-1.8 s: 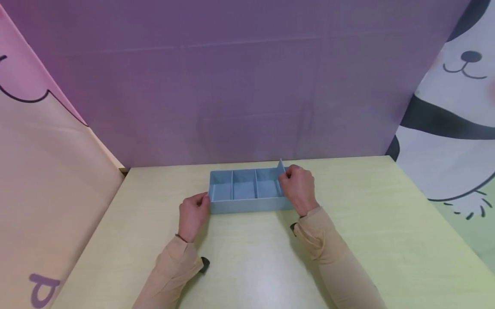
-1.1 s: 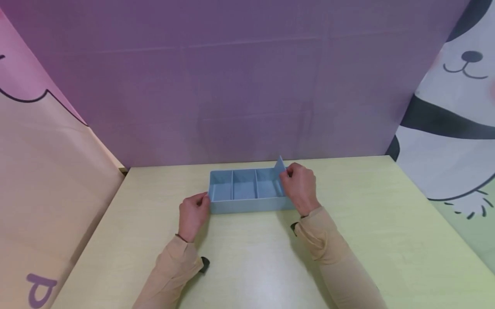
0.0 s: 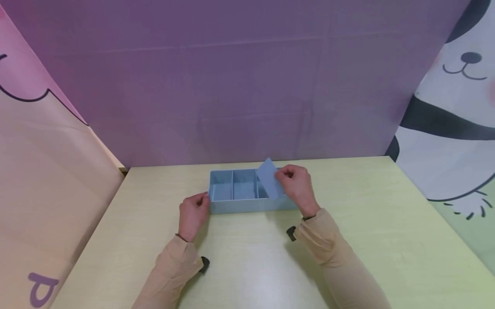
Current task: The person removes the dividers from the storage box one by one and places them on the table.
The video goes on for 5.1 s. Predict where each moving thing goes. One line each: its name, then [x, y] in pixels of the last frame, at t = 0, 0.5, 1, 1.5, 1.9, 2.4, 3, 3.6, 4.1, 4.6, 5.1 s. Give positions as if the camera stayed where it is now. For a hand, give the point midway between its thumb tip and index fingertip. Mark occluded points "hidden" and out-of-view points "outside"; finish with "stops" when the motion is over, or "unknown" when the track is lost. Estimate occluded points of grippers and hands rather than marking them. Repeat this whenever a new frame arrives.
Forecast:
blue plastic divider: [270, 179] [261, 186] [255, 193] [252, 198] [249, 208] [245, 219] [239, 232] [237, 239] [236, 241] stops
right hand: [278, 174] [269, 180] [263, 187] [259, 193] [258, 205] [254, 215] [248, 228] [245, 234] [243, 239] stops

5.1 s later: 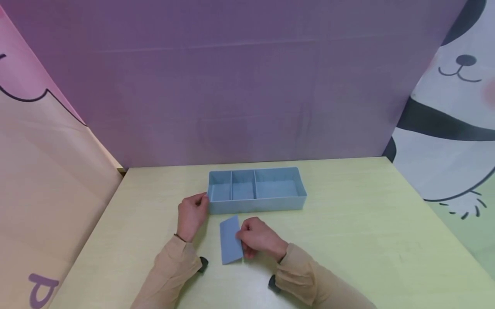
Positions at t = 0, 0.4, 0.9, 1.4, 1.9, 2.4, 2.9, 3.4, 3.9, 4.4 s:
right hand: [241, 238] [239, 241] [239, 242] [240, 242] [240, 243] [240, 241] [242, 217] [244, 209] [246, 202] [248, 198]

